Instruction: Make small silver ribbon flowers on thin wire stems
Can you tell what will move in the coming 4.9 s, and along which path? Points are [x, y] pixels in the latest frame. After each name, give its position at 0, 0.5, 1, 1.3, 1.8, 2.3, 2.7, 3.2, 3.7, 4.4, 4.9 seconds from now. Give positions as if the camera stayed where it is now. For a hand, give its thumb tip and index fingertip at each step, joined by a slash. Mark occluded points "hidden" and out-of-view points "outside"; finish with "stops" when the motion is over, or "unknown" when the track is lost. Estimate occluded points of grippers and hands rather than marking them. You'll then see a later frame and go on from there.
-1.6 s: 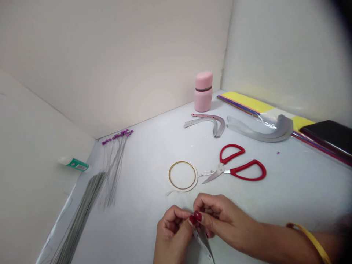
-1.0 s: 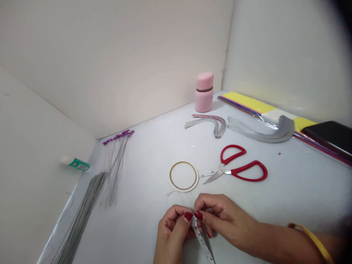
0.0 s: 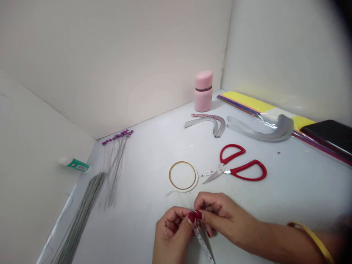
silver patterned ribbon strip: [202, 241] [205, 241] [206, 240] [202, 242] [205, 242] [211, 246] [209, 242] [212, 255] [206, 243] [193, 239] [194, 240]
left hand: [196, 214]/[194, 220] [197, 215]/[191, 226] [197, 214]/[192, 224] [197, 214]/[196, 221] [191, 211]/[191, 215] [192, 210]/[190, 226] [187, 207]/[189, 224] [185, 210]/[191, 231] [188, 211]/[190, 221] [191, 211]/[191, 215] [192, 211]/[196, 210]
right hand: [193, 213]/[199, 220] [195, 217]/[200, 225] [195, 214]/[201, 223] [194, 208]/[200, 215] [193, 223]/[198, 230] [194, 224]/[201, 231] [193, 225]/[200, 230] [194, 225]/[198, 224] [194, 214]/[198, 220] [194, 214]/[197, 220] [194, 214]/[200, 218]

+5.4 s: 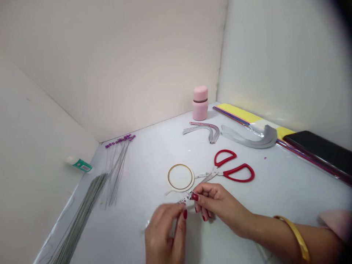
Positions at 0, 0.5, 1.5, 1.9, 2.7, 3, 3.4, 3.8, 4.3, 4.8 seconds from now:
silver patterned ribbon strip: [185, 200] [170, 208] [190, 192] [189, 193] [192, 190] [191, 192] [189, 211] [193, 210] [190, 213] [190, 214]
left hand: [187, 215]/[191, 210] [188, 209]/[188, 215] [185, 216]/[191, 210] [188, 210]/[189, 213] [186, 207]/[187, 210] [189, 208]/[189, 213] [188, 207]/[187, 215] [188, 206]/[188, 214] [188, 208]/[188, 220] [188, 206]/[186, 214]
right hand: [192, 198]/[195, 204] [189, 216]/[193, 219] [194, 210]/[192, 220] [194, 204]/[194, 211] [192, 214]/[192, 217] [195, 212]/[197, 220] [195, 211]/[196, 218] [192, 211]/[193, 218] [192, 211]/[196, 218] [193, 207]/[196, 218]

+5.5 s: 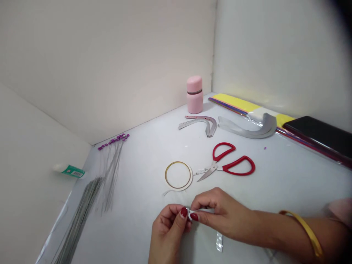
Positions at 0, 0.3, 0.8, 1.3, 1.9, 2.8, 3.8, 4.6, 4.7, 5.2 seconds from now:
left hand: [188, 208]/[186, 214] [188, 209]/[188, 217] [191, 212]/[191, 220] [185, 217]/[189, 217] [182, 217]/[189, 215] [181, 208]/[184, 206] [181, 220]/[190, 214] [190, 211]/[188, 213] [190, 211]/[188, 214] [190, 211]/[189, 221]
right hand: [192, 215]/[192, 224] [192, 213]/[191, 222] [194, 213]/[195, 222] [194, 213]/[192, 221] [194, 214]/[188, 223] [191, 210]/[192, 218] [188, 211]/[190, 216] [189, 211]/[198, 219] [190, 212]/[198, 220] [193, 217]/[198, 228]

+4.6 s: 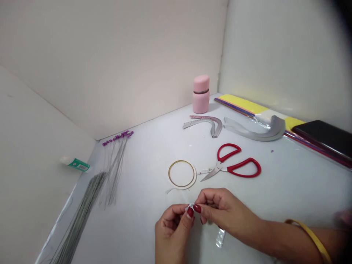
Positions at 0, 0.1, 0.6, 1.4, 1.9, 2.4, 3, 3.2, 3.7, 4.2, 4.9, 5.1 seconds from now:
silver patterned ribbon strip: [192, 207] [191, 206] [194, 211] [191, 211] [222, 241] [213, 233] [201, 231] [201, 229] [207, 230] [214, 239] [209, 231] [210, 229]
left hand: [194, 209]/[192, 211] [194, 209]/[192, 211] [194, 208]/[193, 218] [189, 206]/[189, 211] [188, 216]/[196, 211] [185, 207]/[188, 214] [187, 216]/[195, 205] [186, 209]/[190, 204] [188, 208]/[188, 209] [189, 206]/[188, 209] [186, 217]/[195, 214] [190, 220]/[199, 217]
right hand: [193, 209]/[202, 217] [195, 210]/[202, 218] [197, 215]/[201, 226] [194, 211]/[196, 222] [192, 209]/[192, 218] [190, 216]/[194, 225] [192, 207]/[191, 213] [192, 211]/[192, 219] [190, 214]/[195, 225] [190, 221]/[196, 223] [196, 216]/[197, 225] [195, 213]/[197, 221]

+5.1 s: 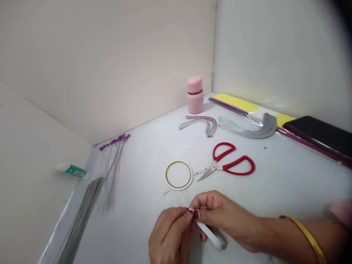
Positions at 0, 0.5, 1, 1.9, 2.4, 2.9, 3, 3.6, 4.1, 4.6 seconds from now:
left hand: [186, 221]/[195, 218] [184, 217]/[190, 210] [189, 211]/[189, 210] [185, 213]/[189, 208] [187, 210]/[188, 208] [188, 209]/[187, 205] [185, 207]/[186, 203] [185, 207]/[189, 212] [183, 216]/[191, 208] [185, 211]/[188, 203]
right hand: [191, 214]/[193, 222] [189, 206]/[190, 216] [188, 207]/[194, 218] [191, 214]/[194, 222] [192, 212]/[192, 220] [188, 213]/[194, 221] [188, 209]/[193, 219] [188, 216]/[191, 218] [188, 214]/[192, 220] [188, 209]/[192, 217]

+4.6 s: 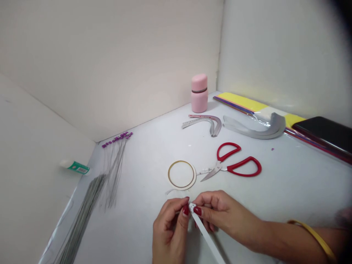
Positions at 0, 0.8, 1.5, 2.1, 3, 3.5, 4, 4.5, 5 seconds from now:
silver patterned ribbon strip: [204, 232] [211, 232] [191, 214] [192, 214] [212, 225] [211, 224] [212, 224] [194, 217] [193, 217]
left hand: [188, 211]/[192, 203] [191, 210]/[191, 212] [191, 208]/[190, 218] [191, 211]/[192, 211] [184, 216]/[193, 210] [190, 210]/[191, 207] [192, 210]/[192, 214] [195, 216]/[194, 215] [193, 212]/[191, 214]
right hand: [192, 210]/[195, 217] [192, 220]/[198, 222] [198, 221]/[199, 222] [194, 218]/[198, 221] [195, 213]/[193, 216] [193, 211]/[194, 215] [192, 213]/[199, 216] [196, 220]/[200, 221] [195, 220]/[199, 221]

